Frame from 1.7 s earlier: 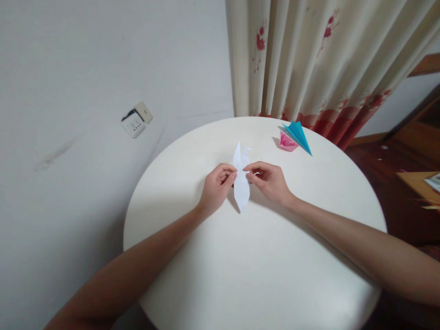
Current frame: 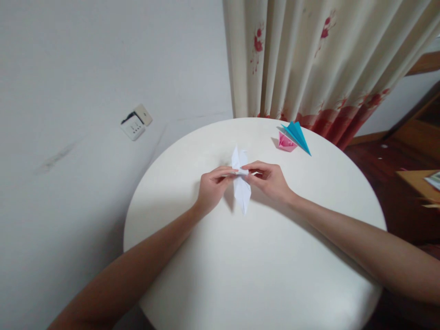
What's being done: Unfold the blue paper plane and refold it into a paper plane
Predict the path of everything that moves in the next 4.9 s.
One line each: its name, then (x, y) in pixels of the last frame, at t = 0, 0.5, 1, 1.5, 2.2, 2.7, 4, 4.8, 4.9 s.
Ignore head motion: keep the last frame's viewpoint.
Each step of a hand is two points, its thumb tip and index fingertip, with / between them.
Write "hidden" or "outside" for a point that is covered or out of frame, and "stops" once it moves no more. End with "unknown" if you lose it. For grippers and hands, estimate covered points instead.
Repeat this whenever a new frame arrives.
white origami paper crane: (241, 179) (242, 181) (241, 181) (241, 183) (241, 189) (242, 188) (240, 182) (245, 180) (243, 177)
left hand: (237, 176)/(239, 173) (240, 178)/(237, 181) (239, 177)/(231, 174) (241, 178)/(241, 178) (240, 178)/(236, 189) (241, 178)/(240, 186) (241, 178)/(244, 184) (246, 185)/(245, 178) (244, 184)/(244, 176)
right hand: (244, 177)/(242, 171) (245, 176)/(247, 178) (243, 177)/(250, 178) (241, 178)/(246, 181) (242, 176)/(246, 186) (241, 177)/(251, 191) (242, 177)/(252, 190) (244, 172)/(249, 185) (244, 172)/(247, 183)

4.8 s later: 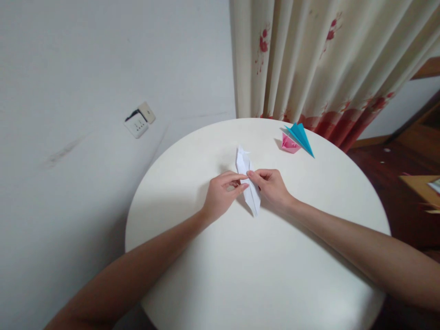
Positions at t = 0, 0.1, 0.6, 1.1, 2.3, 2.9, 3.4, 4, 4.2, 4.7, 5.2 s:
white origami paper crane: (247, 181) (246, 178) (243, 172) (245, 178) (245, 188) (244, 189) (245, 190) (240, 169) stops
left hand: (249, 186)/(248, 179) (247, 184)/(247, 176) (246, 181)/(242, 171) (247, 182)/(246, 173) (242, 177)/(248, 176) (245, 179)/(248, 177) (245, 179)/(243, 180) (234, 170)/(232, 171) (238, 174)/(232, 179) (243, 178)/(239, 180) (244, 178)/(243, 182)
right hand: (248, 172)/(252, 186) (247, 172)/(250, 184) (247, 177)/(250, 175) (249, 177)/(249, 178) (246, 178)/(246, 182) (246, 177)/(245, 183) (245, 180)/(246, 187) (245, 180)/(245, 180) (243, 180)/(245, 183) (244, 179)/(247, 187) (245, 178)/(250, 185)

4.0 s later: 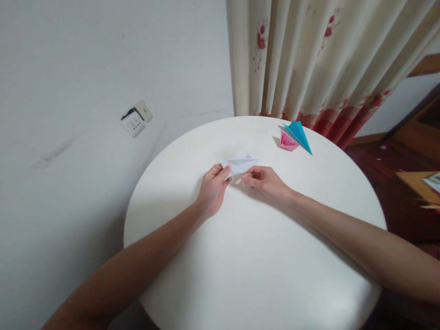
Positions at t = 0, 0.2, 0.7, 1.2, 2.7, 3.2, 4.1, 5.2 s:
left hand: (233, 167)/(231, 169) (236, 171)/(231, 177) (242, 175)/(237, 178) (243, 176)/(241, 180) (242, 174)/(232, 170) (242, 174)/(236, 169) (237, 172)/(241, 171) (242, 175)/(232, 162)
right hand: (243, 178)/(244, 178) (241, 177)/(243, 180) (242, 176)/(246, 184) (244, 176)/(248, 182) (244, 173)/(249, 171) (246, 172)/(249, 170) (250, 174)/(244, 175) (243, 176)/(248, 179)

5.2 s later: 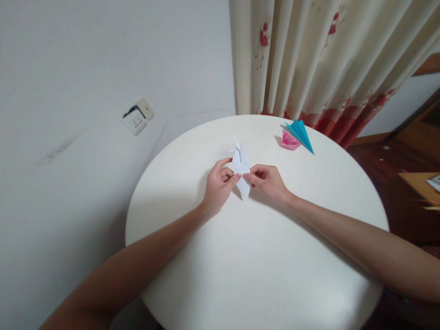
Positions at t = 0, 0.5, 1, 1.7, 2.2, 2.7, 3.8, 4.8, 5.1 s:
left hand: (243, 175)/(234, 161) (245, 177)/(237, 164) (241, 174)/(234, 161) (244, 176)/(244, 172) (246, 178)/(244, 170) (248, 177)/(246, 174) (245, 177)/(246, 180) stops

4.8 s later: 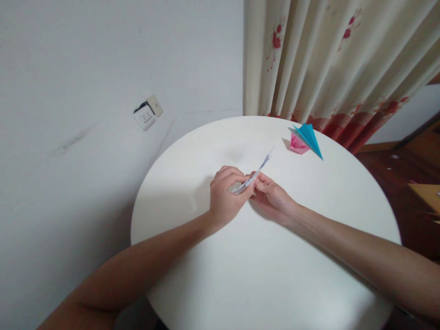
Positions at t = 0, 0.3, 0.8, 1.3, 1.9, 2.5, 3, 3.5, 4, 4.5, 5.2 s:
white origami paper crane: (253, 177) (253, 176) (254, 176) (249, 174) (250, 179) (253, 175) (257, 169) (269, 158) (252, 179) stops
left hand: (254, 180)/(253, 183) (254, 181)/(254, 181) (255, 181)/(257, 181) (247, 171)/(248, 177) (253, 176)/(251, 183) (257, 183)/(256, 184) (259, 181)/(255, 191) (254, 176)/(252, 188) stops
right hand: (253, 180)/(252, 180) (252, 180)/(252, 180) (253, 180)/(253, 180) (252, 174)/(255, 183) (252, 179)/(261, 189) (254, 177)/(262, 185) (258, 170)/(265, 180) (270, 159)/(274, 169) (252, 180)/(262, 188) (255, 178)/(263, 187) (258, 174)/(264, 181)

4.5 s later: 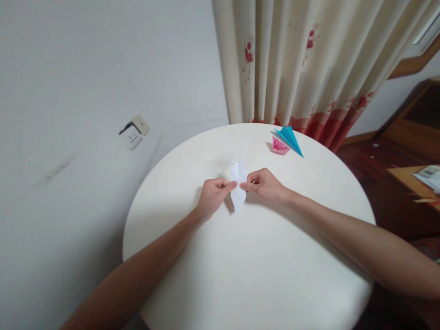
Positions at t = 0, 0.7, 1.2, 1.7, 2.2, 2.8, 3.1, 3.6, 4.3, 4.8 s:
white origami paper crane: (238, 185) (241, 184) (248, 170) (241, 182) (239, 180) stops
left hand: (238, 183)/(236, 191) (240, 185)/(239, 186) (235, 186)/(232, 177) (237, 188)/(238, 178) (241, 189)/(240, 186) (238, 187)/(228, 174) (236, 186)/(229, 173) (235, 188)/(230, 185) (231, 181)/(225, 174) (233, 183)/(226, 174)
right hand: (240, 185)/(250, 193) (243, 181)/(250, 186) (251, 169)/(251, 170) (243, 180)/(241, 180) (242, 182)/(240, 184) (244, 188)/(242, 186) (243, 184)/(244, 186) (240, 189)/(237, 187) (246, 177)/(245, 176) (242, 180)/(243, 179)

